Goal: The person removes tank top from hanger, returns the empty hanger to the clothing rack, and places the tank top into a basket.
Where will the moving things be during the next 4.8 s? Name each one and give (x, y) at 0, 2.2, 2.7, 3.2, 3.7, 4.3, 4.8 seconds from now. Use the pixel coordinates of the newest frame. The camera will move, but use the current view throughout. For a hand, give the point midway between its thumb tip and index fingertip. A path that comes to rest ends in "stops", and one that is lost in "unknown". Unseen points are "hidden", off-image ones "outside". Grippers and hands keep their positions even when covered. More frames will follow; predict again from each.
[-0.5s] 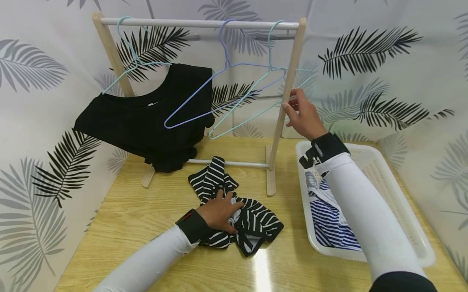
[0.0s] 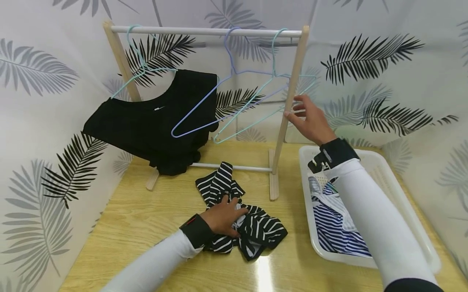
black-and-white striped tank top: (238, 216) (239, 216) (239, 216) (243, 218) (244, 217) (252, 207) (266, 182)
left hand: (244, 217) (245, 217) (245, 217) (248, 218) (246, 208) (252, 189) (266, 166)
right hand: (286, 110) (386, 189) stops

